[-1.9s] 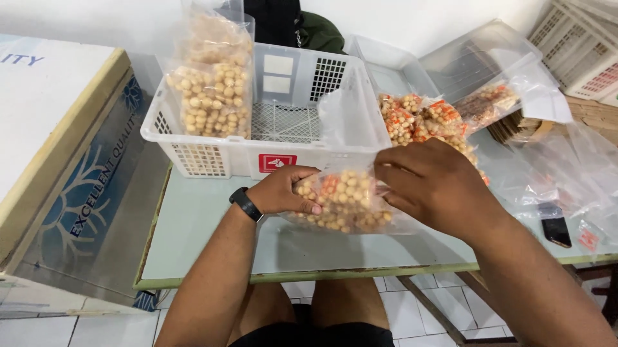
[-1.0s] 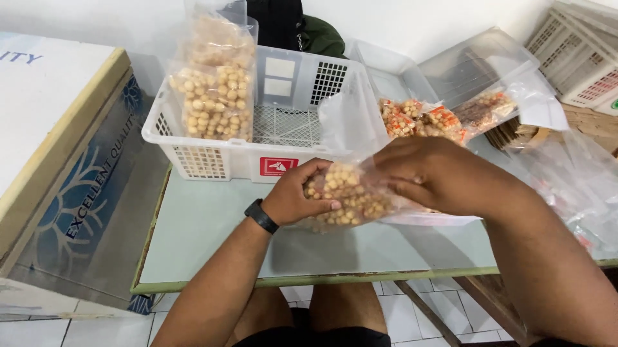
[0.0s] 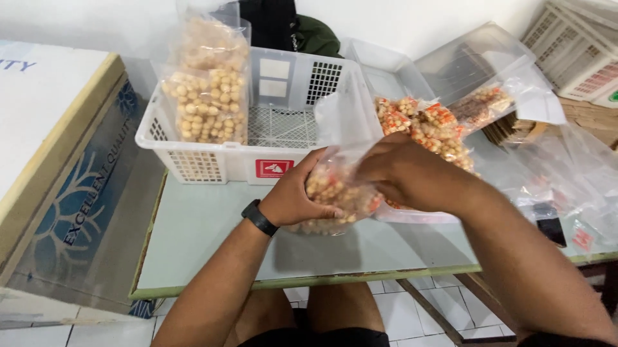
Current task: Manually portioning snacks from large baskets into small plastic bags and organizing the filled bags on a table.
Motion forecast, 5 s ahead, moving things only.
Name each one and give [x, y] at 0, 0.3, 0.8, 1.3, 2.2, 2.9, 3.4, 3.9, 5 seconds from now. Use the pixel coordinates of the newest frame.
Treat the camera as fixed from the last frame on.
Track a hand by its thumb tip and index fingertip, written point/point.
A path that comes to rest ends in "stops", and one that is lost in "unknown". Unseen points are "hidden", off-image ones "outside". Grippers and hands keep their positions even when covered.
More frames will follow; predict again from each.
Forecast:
clear bag filled with snack packets: [338, 193] [339, 192] [342, 192] [361, 214] [342, 220] [373, 221] [368, 220] [368, 219] [367, 215]
small orange-labelled snack packet: hidden hidden hidden hidden hidden hidden hidden [443, 152] [449, 166]
left hand: [342, 215]/[336, 146] [338, 203]/[330, 145] [344, 209]/[330, 158] [365, 214]/[384, 185] [338, 218]/[329, 198] [362, 242]/[350, 216] [352, 228]/[348, 205] [357, 227]/[357, 205] [348, 212]/[367, 197]
right hand: [373, 189]/[362, 187] [396, 157]/[382, 163] [354, 208]/[362, 193] [362, 209]/[360, 189] [343, 227]/[348, 195] [360, 246]/[369, 203] [428, 196]/[422, 189] [439, 160]/[450, 147] [452, 173]/[446, 147]

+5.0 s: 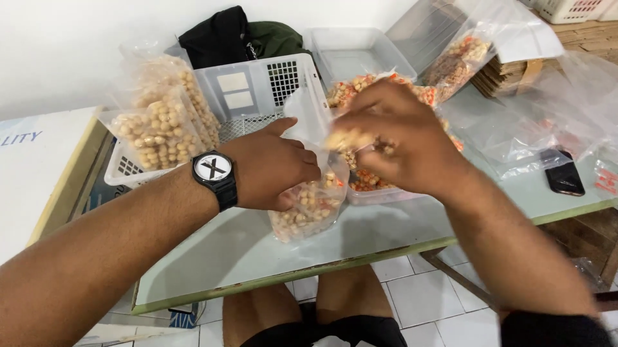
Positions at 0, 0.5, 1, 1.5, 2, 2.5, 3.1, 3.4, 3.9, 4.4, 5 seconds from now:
clear bag filled with snack packets: [311, 202] [301, 205] [302, 202] [302, 200] [302, 190] [309, 183] [301, 182] [302, 185] [303, 185] [301, 187] [297, 187]
small orange-labelled snack packet: [351, 141] [325, 167] [305, 188] [304, 184] [301, 187] hidden hidden hidden hidden hidden hidden
left hand: [289, 204]/[308, 185] [274, 197]/[299, 190] [281, 199]/[274, 188] [287, 193]/[277, 190] [308, 213]/[251, 146] [316, 208]/[284, 156] [310, 206]/[282, 150] [313, 203]/[283, 147] [312, 207]/[291, 160] [311, 210]/[290, 170] [303, 220]/[286, 184]
right hand: [362, 146]/[335, 123] [323, 158]/[321, 170] [326, 158]/[320, 168] [330, 159]/[344, 168] [311, 173]/[312, 169] [327, 188]/[317, 138] [318, 175]/[324, 132] [316, 178]/[321, 153] [334, 173]/[328, 163] [325, 167]/[330, 176] [307, 217]/[305, 155]

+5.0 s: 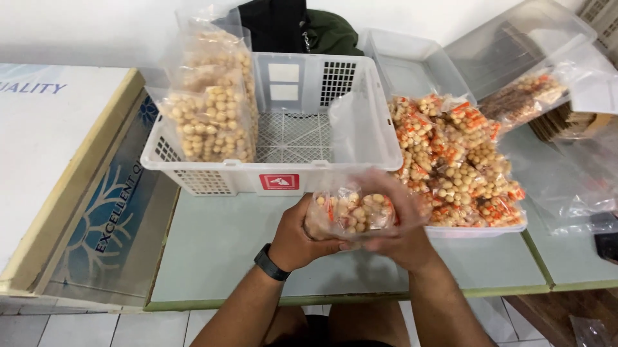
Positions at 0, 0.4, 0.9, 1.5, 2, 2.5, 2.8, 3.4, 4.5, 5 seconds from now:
clear bag filled with snack packets: [352, 212] [361, 174] [292, 36] [273, 65] [287, 72] [289, 69] [285, 70] stops
left hand: [350, 247]/[334, 202] [264, 242]/[253, 180] [294, 240]/[285, 218] [308, 256]/[302, 236] [313, 261]/[310, 245] [314, 264]/[313, 251] [313, 262]/[311, 254] [312, 259]/[309, 256] [395, 258]/[394, 241] [376, 259]/[379, 254]
right hand: [369, 254]/[370, 179] [371, 187]/[374, 151] [294, 41]/[308, 13] [265, 71]/[280, 37] [299, 107]/[299, 91] [311, 103]/[309, 100] [303, 103]/[316, 98] [288, 87]/[305, 84] [585, 229]/[588, 227] [593, 215]/[586, 217]

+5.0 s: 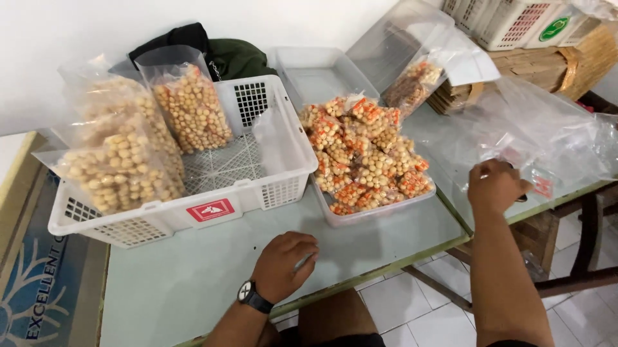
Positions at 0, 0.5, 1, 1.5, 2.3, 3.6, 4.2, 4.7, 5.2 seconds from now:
large clear plastic bag: [536, 145] [539, 181] [290, 269] [286, 268] [281, 259] [311, 251] [306, 261] [323, 291] [339, 265]
left hand: [314, 257]/[316, 251] [319, 261]/[321, 241] [278, 311]/[231, 226] [242, 265]/[235, 223] [245, 272]/[257, 220] [273, 274]/[268, 228] [238, 239]/[246, 223] [259, 275]/[287, 270] [253, 262]/[289, 256]
right hand: [484, 167]/[480, 170] outside [343, 250]/[339, 250] [305, 271]/[300, 236] [299, 247]/[294, 215] [343, 250]/[351, 233] [355, 258]/[349, 260] [376, 251]/[368, 249] [400, 304]/[395, 274]

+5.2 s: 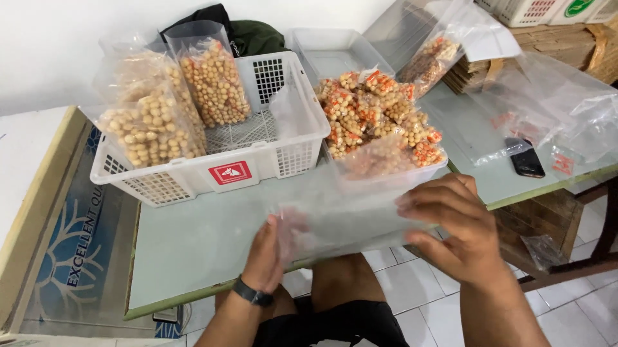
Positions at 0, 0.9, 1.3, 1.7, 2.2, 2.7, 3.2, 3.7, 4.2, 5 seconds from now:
large clear plastic bag: [348, 204] [290, 191] [295, 186] [311, 191] [310, 215] [302, 204] [329, 162] [372, 143] [380, 162] [422, 245]
small orange-labelled snack packet: [426, 154] [429, 151] [446, 139] [443, 151] [338, 239] [308, 218] [299, 205] [311, 192] [315, 208] [325, 230]
left hand: [269, 215]/[303, 216] [219, 208]/[248, 191] [221, 210]/[250, 192] [224, 207]/[252, 192] [225, 210]/[255, 191] [234, 207]/[258, 191] [288, 209]/[308, 196] [299, 223]/[298, 194] [316, 221]/[319, 191] [317, 215]/[344, 211]
right hand: [404, 238]/[400, 213] [428, 158]/[440, 147] [446, 144]/[454, 137] [459, 146]/[477, 117] [368, 231]/[361, 203] [339, 195]/[332, 147] [346, 116]/[348, 111] [434, 88]/[460, 83] [426, 135]/[450, 129] [345, 236]/[327, 224]

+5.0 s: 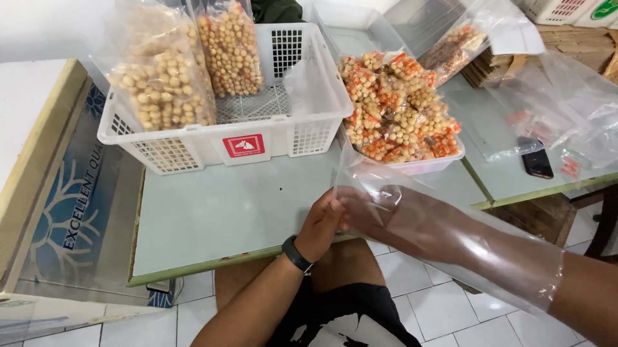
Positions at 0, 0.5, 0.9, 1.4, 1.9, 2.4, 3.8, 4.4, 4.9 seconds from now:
large clear plastic bag: [444, 236] [421, 222] [398, 209] [326, 156] [334, 160] [338, 164] [386, 213] [386, 209] [330, 168]
small orange-labelled snack packet: [342, 214] [330, 213] [321, 208] [282, 185] [284, 190] [287, 192] [304, 208] [300, 209] [277, 187]
small orange-labelled snack packet: hidden hidden hidden [430, 130] [421, 134] [469, 128] [333, 203] [310, 209] [284, 194]
left hand: [336, 198]/[360, 196] [338, 212]/[344, 182] [319, 204]/[326, 181] [256, 177]/[279, 163] [257, 181]/[282, 168] [262, 182]/[285, 168] [298, 216]/[309, 179] [305, 224]/[310, 182] [263, 201]/[278, 168]
right hand: [368, 221]/[346, 208] [354, 227]/[349, 206] [369, 222]/[343, 205] [423, 138]/[419, 116] [415, 141]/[414, 127] [492, 128]/[471, 128] [346, 200]/[330, 191] [329, 219]/[315, 200] [479, 127]/[474, 136]

